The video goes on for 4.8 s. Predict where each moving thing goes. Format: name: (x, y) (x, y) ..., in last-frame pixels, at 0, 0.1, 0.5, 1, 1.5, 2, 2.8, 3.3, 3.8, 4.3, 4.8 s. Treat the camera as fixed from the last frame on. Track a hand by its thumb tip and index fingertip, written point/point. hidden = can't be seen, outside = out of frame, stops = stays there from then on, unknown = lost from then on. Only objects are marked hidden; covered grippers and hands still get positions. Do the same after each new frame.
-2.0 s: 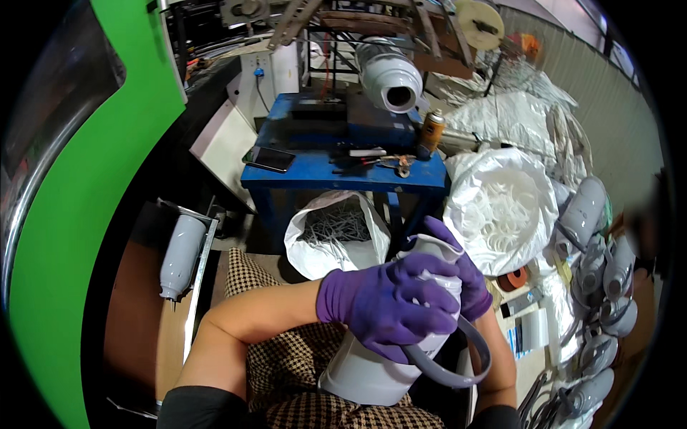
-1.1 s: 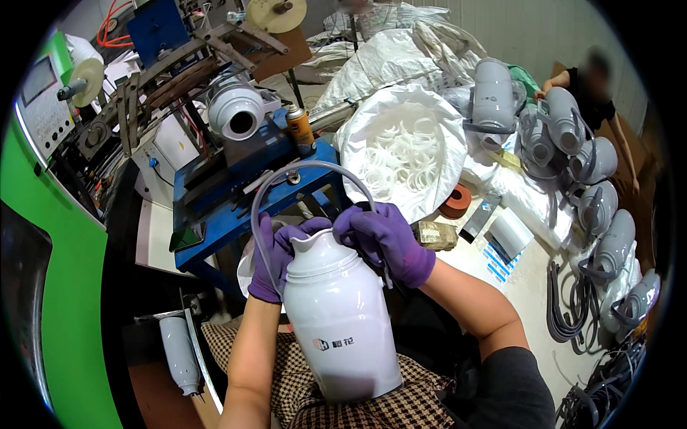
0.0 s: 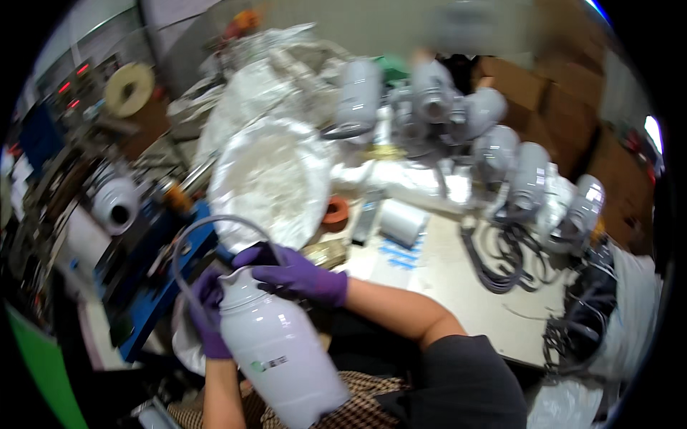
grey plastic thermos shell: (277, 352) (286, 340) (291, 306) (268, 362) (291, 367) (536, 115) hidden hidden hidden hidden hidden
grey plastic thermos shell: outside outside outside outside outside outside outside (152, 428) hidden hidden outside
grey curved carry handle: (220, 219) (241, 199) (346, 173) (262, 230) (325, 239) hidden hidden hidden hidden hidden hidden
left hand: (212, 286)/(214, 274) (215, 305)/(214, 291) (259, 373)/(255, 364) (270, 388)/(271, 380) (266, 367)/(271, 355) (230, 371)/(231, 360) outside outside unknown
right hand: (252, 272)/(238, 260) (279, 253)/(267, 239) (352, 246)/(352, 221) (299, 291)/(293, 276) (316, 287)/(309, 283) (524, 173)/(523, 169) (367, 282)/(346, 279) (329, 336)/(311, 332) (289, 362)/(277, 362) (297, 367)/(285, 366) (301, 367)/(291, 367)

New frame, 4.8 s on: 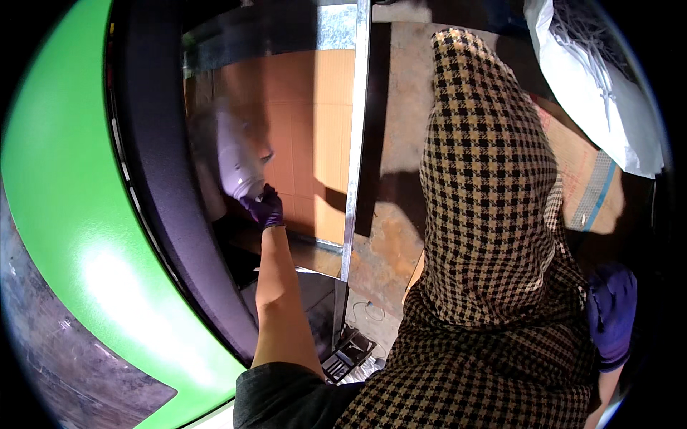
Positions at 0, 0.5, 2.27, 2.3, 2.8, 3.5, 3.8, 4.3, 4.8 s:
grey plastic thermos shell: (237, 156) (330, 58) hidden hidden hidden hidden (625, 357) hidden (618, 318)
left hand: (238, 196)/(252, 182) (280, 161)/(305, 135) (608, 259)/(615, 251) (614, 260)/(620, 253) (601, 276)/(608, 251) (591, 286)/(596, 283) (586, 299)/(587, 297) (590, 302)/(634, 282) (588, 285)/(628, 240)
right hand: (596, 297)/(598, 276) (594, 309)/(598, 293) (603, 311)/(614, 301) (604, 307)/(616, 297) (603, 288)/(604, 272) (579, 309)/(586, 293) (575, 331)/(568, 332) (564, 360)/(565, 358) (592, 372)/(609, 358)

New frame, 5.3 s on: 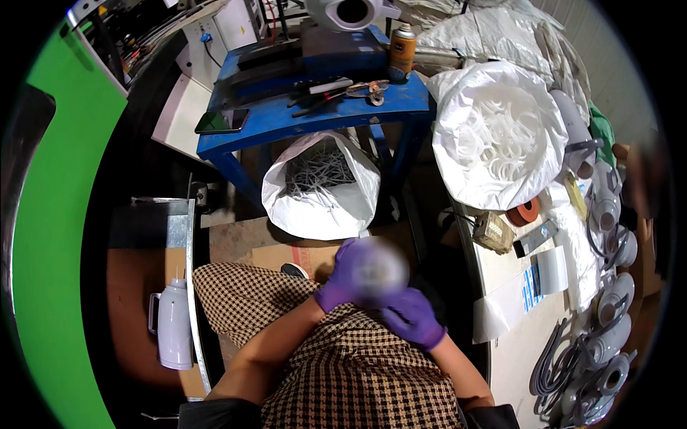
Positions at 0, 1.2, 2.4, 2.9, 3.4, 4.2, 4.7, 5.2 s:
grey plastic thermos shell: (377, 268) (328, 208) (411, 283) (401, 290) (382, 290) (380, 279) (457, 226) (499, 271)
white plastic ring: hidden hidden hidden (516, 142) (365, 291) (361, 292) hidden hidden
left hand: (379, 278)/(381, 247) (345, 224)/(328, 201) (390, 296)/(391, 262) (388, 296)/(388, 270) (370, 307)/(366, 277) (374, 302)/(375, 277) (372, 327)/(391, 310) (403, 338)/(425, 353)
right hand: (382, 313)/(379, 299) (353, 271)/(352, 231) (498, 144)/(504, 125) (515, 150)/(520, 148) (366, 309)/(365, 301) (361, 307)/(355, 299) (514, 295)/(524, 289) (510, 298)/(527, 285)

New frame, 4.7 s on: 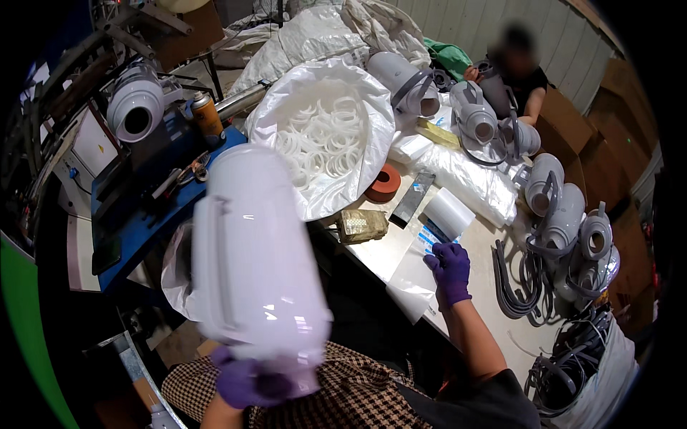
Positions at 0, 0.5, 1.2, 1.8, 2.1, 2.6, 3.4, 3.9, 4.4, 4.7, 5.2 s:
grey plastic thermos shell: (261, 268) (370, 263) (359, 262) (357, 263) (366, 264) (362, 259) (112, 294) (127, 116) (132, 106) stops
grey plastic thermos shell: (135, 106) (135, 106) (135, 106) (135, 106) (135, 106) (135, 106) (140, 113) (280, 346) (266, 350) (219, 353) (231, 335)
roll of blue stickers: (448, 214) (447, 214) (452, 199) (448, 211) stops
left hand: (286, 370)/(276, 354) (336, 361)/(363, 363) (331, 361)/(352, 365) (319, 351)/(346, 359) (329, 350)/(360, 361) (329, 352)/(352, 349) (142, 388)/(131, 363) (158, 170)/(144, 123) (268, 340)/(293, 270) (203, 362)/(186, 322) (151, 272)/(166, 257)
right hand: (428, 260)/(435, 248) (425, 265)/(434, 244) (426, 267)/(434, 247) (406, 301)/(414, 295) (420, 221)/(419, 224) (396, 199)/(401, 183) (159, 168)/(158, 149) (301, 355)/(310, 341) (305, 366)/(296, 342) (317, 218)/(319, 185) (397, 227)/(386, 213)

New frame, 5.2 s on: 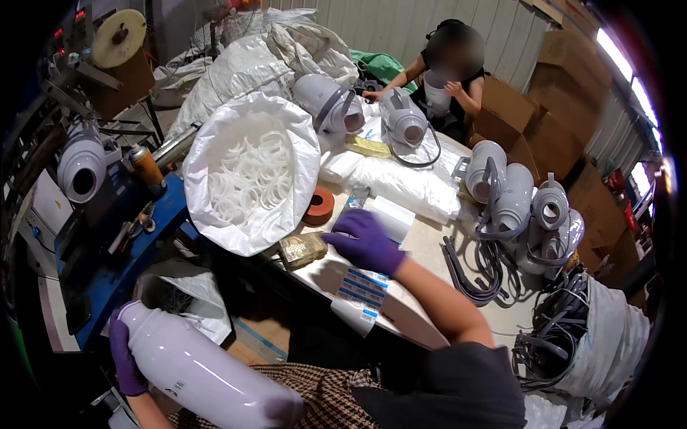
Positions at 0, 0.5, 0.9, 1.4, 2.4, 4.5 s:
grey plastic thermos shell: (204, 373) (222, 355) (222, 364) (182, 390) (162, 407) hidden
grey curved carry handle: hidden (476, 253) (319, 178) (120, 256) (105, 267) hidden
left hand: (121, 324)/(132, 307) (155, 292)/(160, 282) (151, 290)/(170, 275) (126, 311)/(131, 292) (113, 311)/(130, 289) (191, 425)/(178, 420)
right hand: (340, 246)/(326, 235) (476, 257)/(471, 255) (378, 183)/(369, 194) (180, 267)/(171, 259) (173, 273)/(158, 287) (349, 190)/(346, 171)

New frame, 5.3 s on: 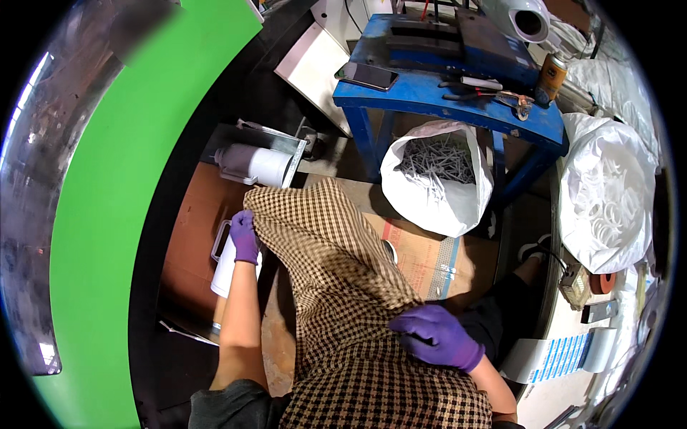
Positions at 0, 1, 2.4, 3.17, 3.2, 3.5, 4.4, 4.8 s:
grey plastic thermos shell: (227, 268) (231, 218) (457, 259) (453, 177) (452, 171) (456, 181) (454, 273) (444, 257)
white plastic ring: hidden hidden hidden hidden hidden (604, 196) (503, 307) (458, 292)
left hand: (251, 212)/(249, 210) (204, 262)/(206, 257) (457, 316)/(475, 280) (454, 199)/(438, 158) (444, 189)/(424, 145) (435, 212)/(407, 156) (448, 301)/(462, 258) (450, 306)/(471, 273)
right hand: (403, 338)/(394, 324) (448, 301)/(442, 285) (439, 325)/(451, 302) (533, 246)/(539, 226) (552, 231)/(558, 216) (595, 210)/(597, 195) (487, 324)/(500, 317) (454, 310)/(455, 299)

